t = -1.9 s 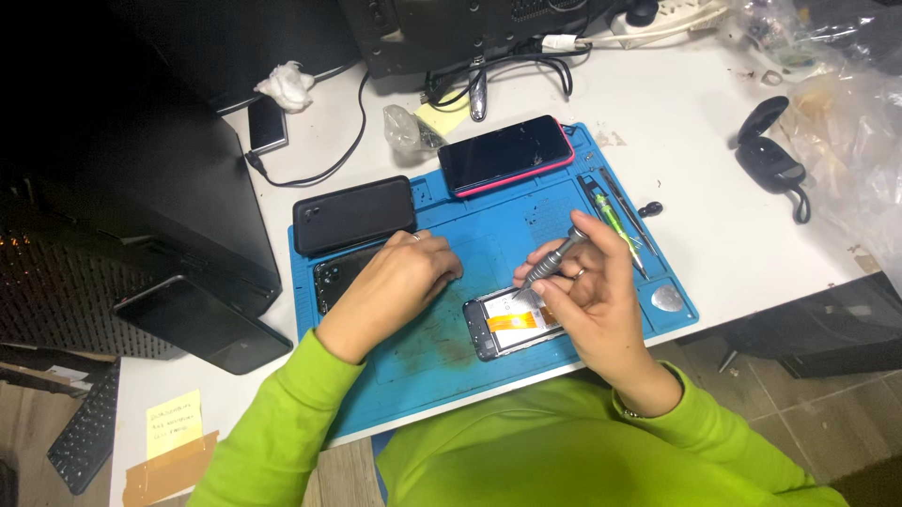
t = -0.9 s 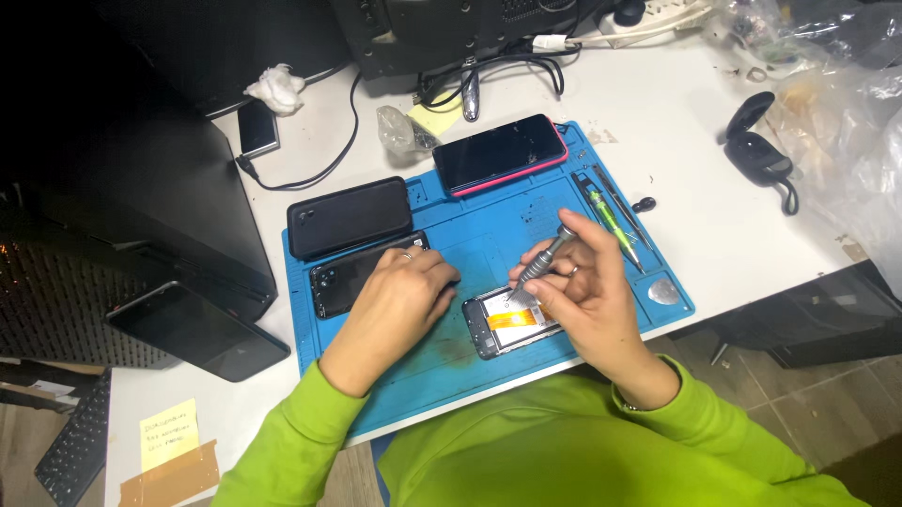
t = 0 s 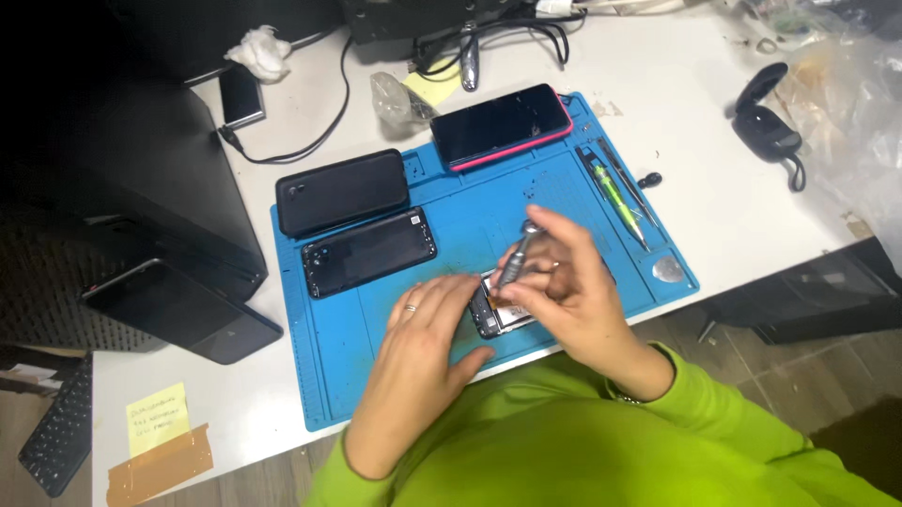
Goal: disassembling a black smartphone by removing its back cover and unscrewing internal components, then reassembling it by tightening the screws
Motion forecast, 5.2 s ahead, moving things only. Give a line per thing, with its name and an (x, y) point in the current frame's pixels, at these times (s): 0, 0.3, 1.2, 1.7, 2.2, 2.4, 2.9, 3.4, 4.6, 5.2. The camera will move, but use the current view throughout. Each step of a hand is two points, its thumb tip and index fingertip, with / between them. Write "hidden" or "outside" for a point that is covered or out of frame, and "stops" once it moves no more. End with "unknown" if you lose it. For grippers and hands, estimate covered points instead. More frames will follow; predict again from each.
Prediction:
silver precision screwdriver: (514, 263) (495, 274) (484, 284) (471, 292) (475, 292) (483, 294) (485, 307) (478, 296) (481, 293) (487, 286)
left hand: (490, 352)/(480, 279) (494, 340)/(471, 270) (493, 342)/(457, 263) (494, 342)/(448, 258) (494, 348)/(445, 255) (489, 345)/(447, 255) (491, 347)/(449, 261) (495, 344)/(457, 258) (492, 339)/(444, 254) (493, 342)/(444, 251)
right hand: (506, 291)/(530, 211) (488, 300)/(501, 229) (482, 308)/(487, 246) (465, 317)/(461, 263) (489, 298)/(461, 258) (473, 325)/(472, 256) (508, 306)/(470, 280) (498, 297)/(460, 264) (503, 300)/(469, 263) (523, 286)/(478, 260)

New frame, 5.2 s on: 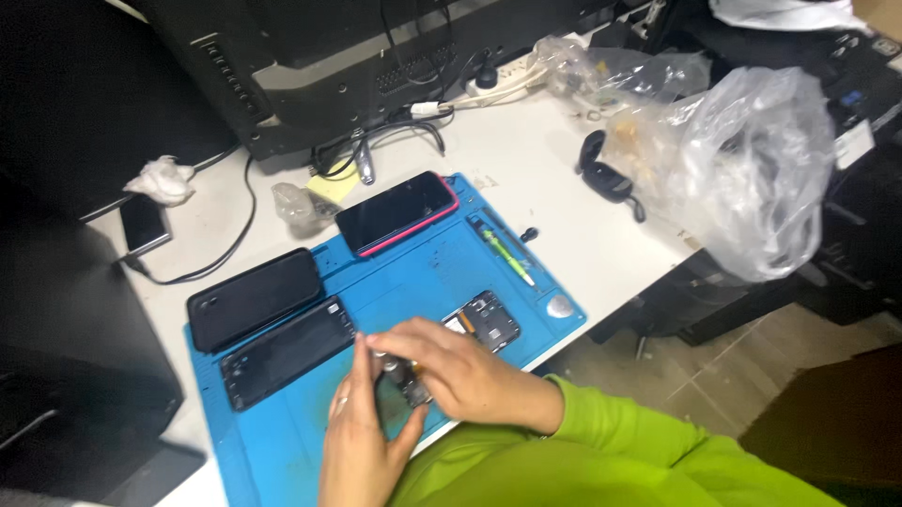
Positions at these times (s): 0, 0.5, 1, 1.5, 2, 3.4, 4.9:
silver precision screwdriver: (390, 363) (394, 352) (397, 346) (403, 341) (422, 327) (405, 344) (399, 351)
left hand: (422, 411)/(358, 336) (415, 406)/(351, 339) (419, 413)/(362, 344) (388, 398)/(380, 378) (362, 368)/(366, 367) (417, 413)/(382, 362) (414, 409)/(382, 363)
right hand: (426, 354)/(374, 344) (431, 361)/(372, 328) (401, 366)/(398, 306) (409, 360)/(415, 294) (423, 350)/(440, 281) (408, 370)/(405, 307) (403, 370)/(393, 317)

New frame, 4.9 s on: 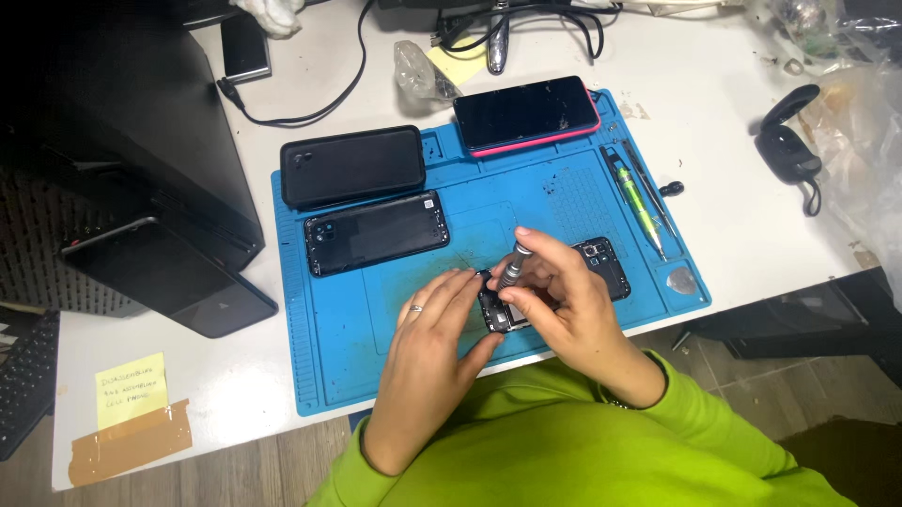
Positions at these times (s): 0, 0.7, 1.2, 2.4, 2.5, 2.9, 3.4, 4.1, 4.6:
silver precision screwdriver: (512, 272) (504, 279) (499, 285) (503, 269) (509, 274) (498, 279) stops
right hand: (507, 293)/(518, 233) (515, 289)/(502, 242) (506, 303)/(495, 252) (499, 295)/(504, 232) (495, 297)/(512, 237) (493, 301)/(495, 247) (499, 306)/(496, 247) (488, 306)/(490, 246) (494, 306)/(485, 245)

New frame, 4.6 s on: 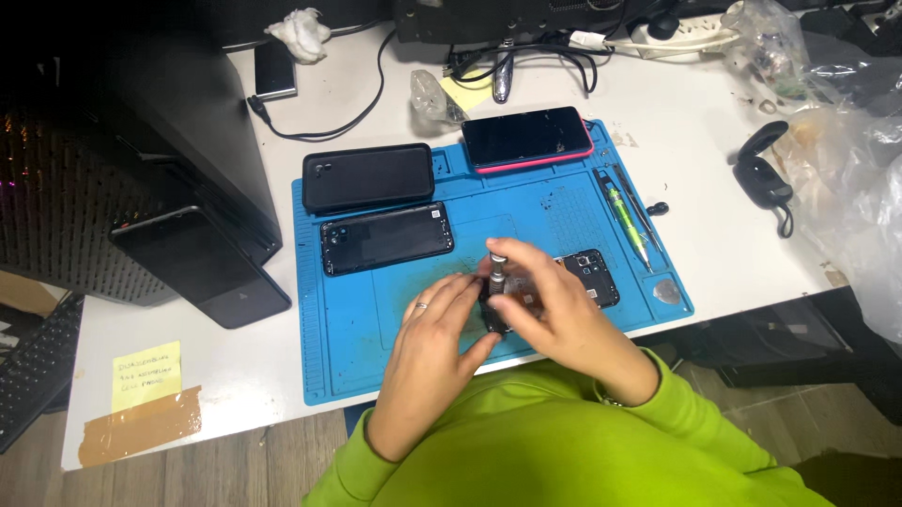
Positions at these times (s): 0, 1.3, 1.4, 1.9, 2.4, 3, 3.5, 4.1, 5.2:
silver precision screwdriver: (496, 279) (498, 278) (501, 277) (501, 275) (509, 265) (507, 269) (507, 280) (507, 272) (505, 271)
right hand: (495, 301)/(488, 245) (507, 294)/(495, 247) (487, 303)/(499, 243) (510, 292)/(498, 241) (512, 285)/(512, 224) (509, 291)/(512, 231) (520, 291)/(506, 251) (513, 288)/(510, 236) (512, 293)/(510, 236)

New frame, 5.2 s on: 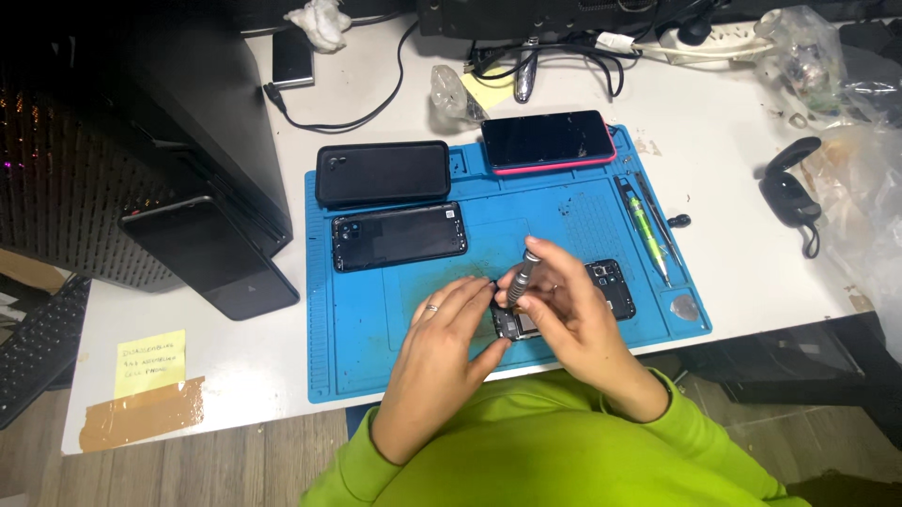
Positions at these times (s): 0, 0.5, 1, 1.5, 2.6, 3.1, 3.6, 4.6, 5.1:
silver precision screwdriver: (520, 279) (523, 280) (530, 276) (563, 284) (590, 262) (576, 266) (531, 288) (515, 316) (515, 309)
left hand: (507, 339)/(494, 287) (509, 337)/(496, 286) (510, 339)/(495, 285) (496, 320)/(495, 314) (458, 258)/(484, 249) (472, 276)/(487, 249) (507, 341)/(502, 285) (494, 335)/(499, 286) (491, 346)/(499, 291)
right hand: (526, 302)/(527, 243) (525, 302)/(532, 243) (529, 302)/(544, 242) (550, 306)/(603, 251) (576, 285)/(638, 221) (562, 285)/(617, 220) (518, 317)/(545, 250) (519, 338)/(516, 290) (502, 331)/(509, 272)

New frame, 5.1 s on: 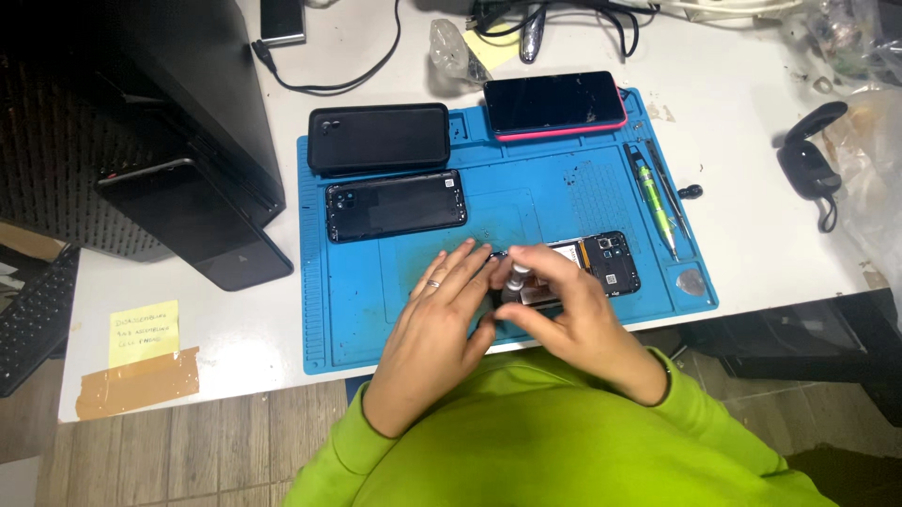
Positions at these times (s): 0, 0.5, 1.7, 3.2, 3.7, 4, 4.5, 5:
silver precision screwdriver: (514, 284) (517, 286) (520, 280) (531, 278) (530, 279) (532, 281) (531, 282) (539, 283)
left hand: (490, 321)/(498, 265) (493, 317)/(503, 266) (512, 330)/(500, 260) (512, 329)/(497, 259) (512, 329)/(497, 259) (512, 329)/(498, 261) (510, 328)/(499, 263) (505, 323)/(502, 288)
right hand: (501, 307)/(510, 245) (513, 307)/(517, 259) (517, 306)/(524, 251) (527, 301)/(549, 243) (527, 303)/(543, 249) (528, 304)/(548, 251) (524, 306)/(545, 253) (535, 304)/(564, 252)

